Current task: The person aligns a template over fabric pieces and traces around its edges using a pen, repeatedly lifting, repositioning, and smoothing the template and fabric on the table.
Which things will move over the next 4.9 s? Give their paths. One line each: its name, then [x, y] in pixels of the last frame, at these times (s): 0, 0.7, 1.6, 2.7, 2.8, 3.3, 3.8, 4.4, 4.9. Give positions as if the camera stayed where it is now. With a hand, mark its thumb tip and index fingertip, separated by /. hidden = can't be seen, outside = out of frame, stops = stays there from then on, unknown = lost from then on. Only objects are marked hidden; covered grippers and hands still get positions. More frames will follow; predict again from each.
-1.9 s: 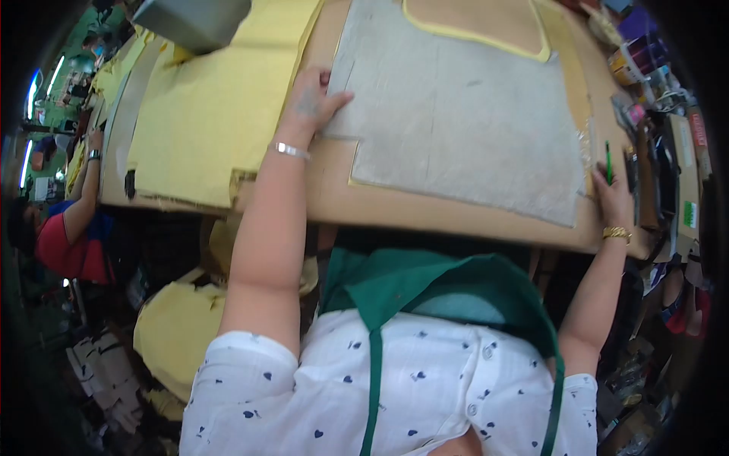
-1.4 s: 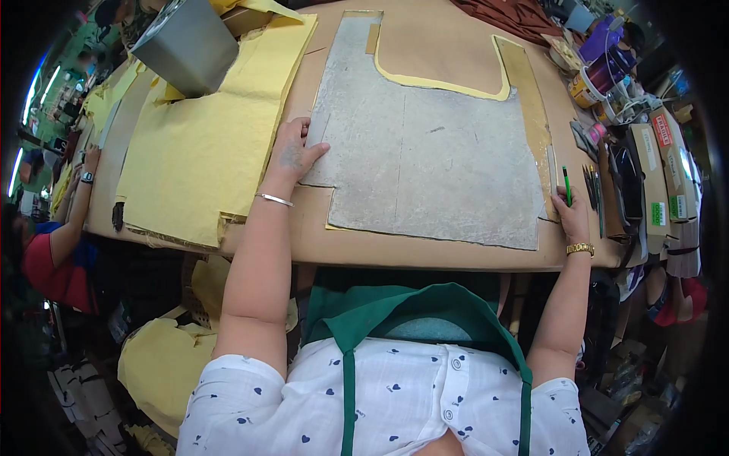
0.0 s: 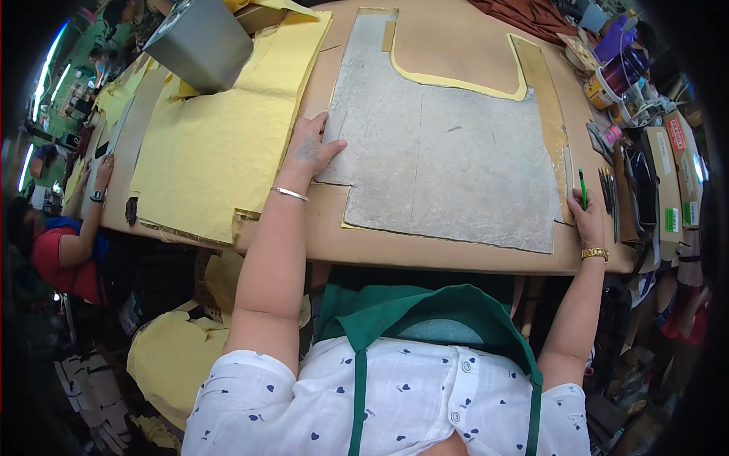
left hand: [342, 145]/[324, 115] [343, 144]/[331, 115] [340, 143]/[329, 121] [331, 149]/[322, 132] [331, 149]/[322, 132] [330, 149]/[319, 132] [329, 148]/[319, 132] [328, 150]/[319, 131] [329, 152]/[326, 131]

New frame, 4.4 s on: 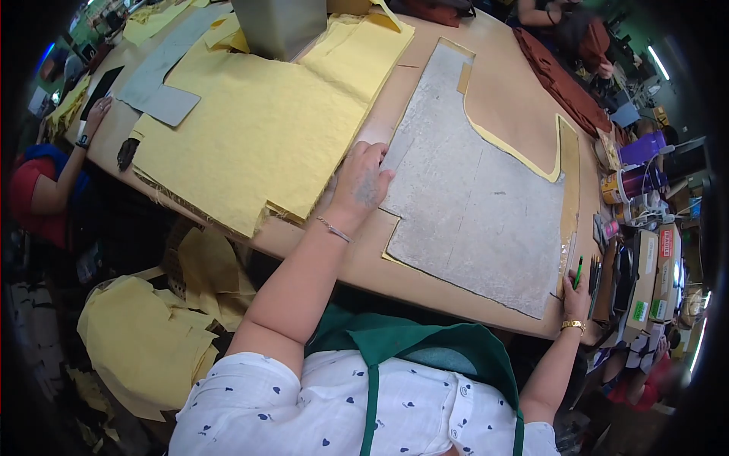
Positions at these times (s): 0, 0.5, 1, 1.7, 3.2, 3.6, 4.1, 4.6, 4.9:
grey U-shaped cardboard template: [481, 210] [481, 208] [480, 209] [486, 148] stops
green pencil: [578, 274] [578, 274] [579, 274] [595, 268] [429, 59] [375, 154] [416, 96] [477, 79] [498, 93]
left hand: [387, 173]/[384, 150] [389, 176]/[393, 153] [388, 176]/[394, 155] [464, 179]/[464, 154] [460, 181]/[453, 144] [456, 185]/[448, 149] [460, 183]/[451, 146] [464, 186]/[458, 143] [458, 142]/[454, 122]
right hand: [566, 277]/[569, 273] [566, 276]/[569, 273] [566, 276]/[569, 274] [601, 257]/[593, 249] [415, 69]/[419, 68] [366, 173]/[370, 169] [407, 105]/[409, 102] [462, 73]/[465, 77] [495, 81]/[490, 87]

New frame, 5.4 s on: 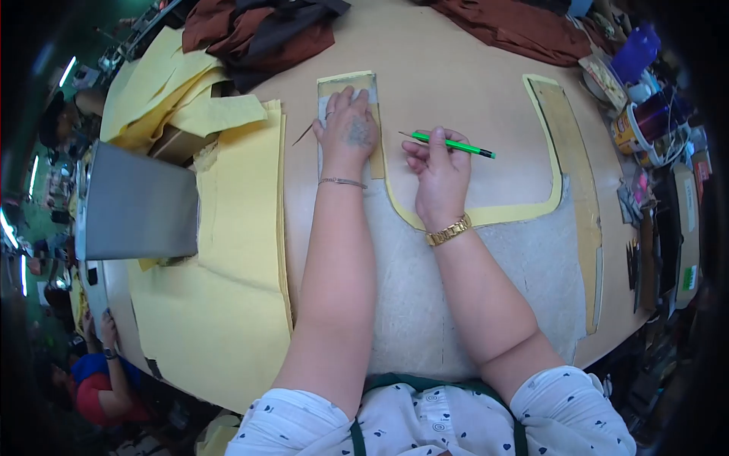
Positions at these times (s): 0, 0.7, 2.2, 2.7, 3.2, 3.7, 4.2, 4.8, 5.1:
green pencil: [449, 144] [325, 59] [404, 108] [403, 162] [446, 227] [550, 213] [534, 198] [537, 194] [533, 201]
right hand: [438, 128]/[432, 132] [314, 57]/[322, 60] [380, 117]/[389, 116] [382, 174]/[390, 165] [430, 229]/[434, 218] [532, 217]/[531, 215] [534, 218]/[529, 205] [538, 215]/[533, 209] [535, 216]/[533, 212]

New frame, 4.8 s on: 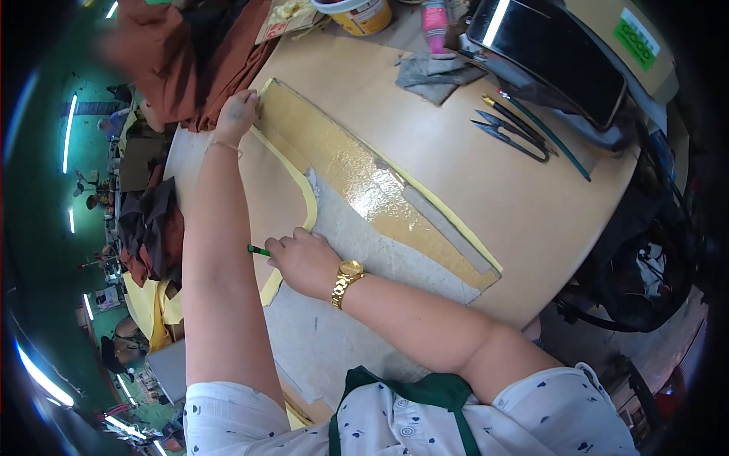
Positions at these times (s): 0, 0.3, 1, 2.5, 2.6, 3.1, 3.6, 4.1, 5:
green pencil: [262, 251] [265, 257] [265, 257] [361, 137] [360, 141] [356, 152] stops
left hand: [256, 94]/[256, 93] [260, 92]/[257, 92] [258, 82]/[257, 81] [288, 189]/[277, 173] [298, 182]/[280, 164] [302, 179]/[283, 159] [302, 179]/[282, 159] [299, 175]/[279, 154] [359, 227]/[352, 204]
right hand: [275, 262]/[278, 254] [275, 264]/[279, 257] [275, 262]/[278, 255] [360, 155]/[371, 146] [364, 158]/[374, 147] [367, 165]/[373, 158] [373, 163]/[372, 160] [376, 165]/[373, 159] [371, 164]/[361, 152]

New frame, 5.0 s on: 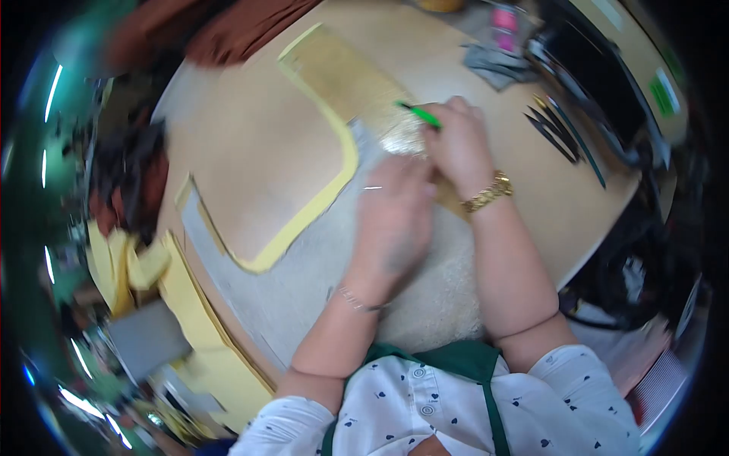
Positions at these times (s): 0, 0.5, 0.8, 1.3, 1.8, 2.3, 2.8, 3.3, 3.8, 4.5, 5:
green pencil: [420, 114] [273, 201] [271, 218] [315, 172] [266, 49] [258, 216] [286, 200] [277, 60] [292, 63] [354, 48] [287, 20]
left hand: [421, 184]/[418, 159] [444, 214]/[432, 162] [450, 206]/[436, 159] [443, 207]/[429, 164] [440, 208]/[430, 162] [433, 196]/[423, 155] [442, 186]/[442, 152] [440, 208]/[429, 162] [441, 207]/[431, 166] [317, 77]/[310, 63] [323, 70]/[305, 55]
right hand: [431, 127]/[423, 113] [263, 213]/[274, 207] [263, 242]/[276, 234] [308, 197]/[318, 190] [265, 66]/[273, 61] [253, 235]/[263, 230] [283, 229]/[292, 218] [274, 69]/[281, 66] [279, 63]/[288, 68] [337, 43]/[341, 54] [276, 29]/[284, 25]

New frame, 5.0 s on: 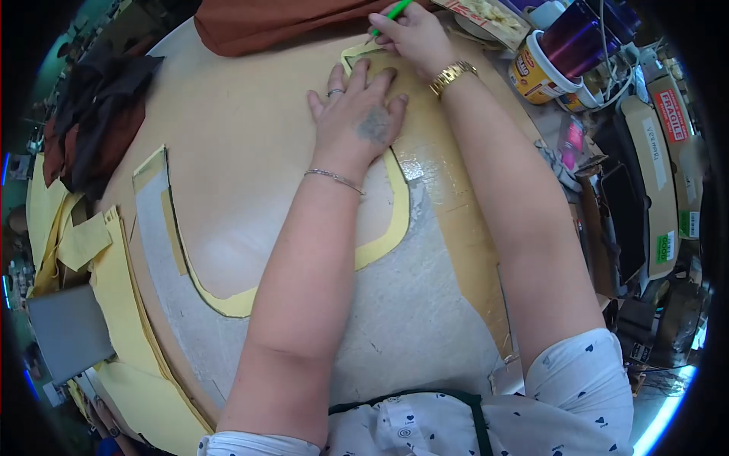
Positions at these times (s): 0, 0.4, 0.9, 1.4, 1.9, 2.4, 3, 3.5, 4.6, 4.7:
grey U-shaped cardboard template: [364, 331] [364, 331] [364, 331] [364, 331] [364, 331] [364, 331] [364, 331] [364, 331] [345, 339] [349, 349]
green pencil: [388, 18] [387, 23] [462, 39] [456, 53] [505, 145] [557, 378] [466, 55] [543, 268] [540, 322] [540, 334]
left hand: [400, 100]/[384, 69] [402, 101]/[384, 67] [416, 114]/[387, 72] [447, 151]/[422, 84] [442, 152]/[420, 82] [443, 150]/[422, 83] [444, 156]/[420, 84] [446, 156]/[420, 83] [211, 394]/[200, 382] [221, 403]/[206, 384]
right hand: [371, 20]/[379, 22] [373, 27]/[381, 24] [440, 39]/[447, 41] [437, 59]/[438, 58] [486, 147]/[487, 148] [542, 370]/[546, 366] [443, 52]/[444, 57] [523, 265]/[526, 259] [515, 330]/[522, 318] [516, 343]/[524, 331]

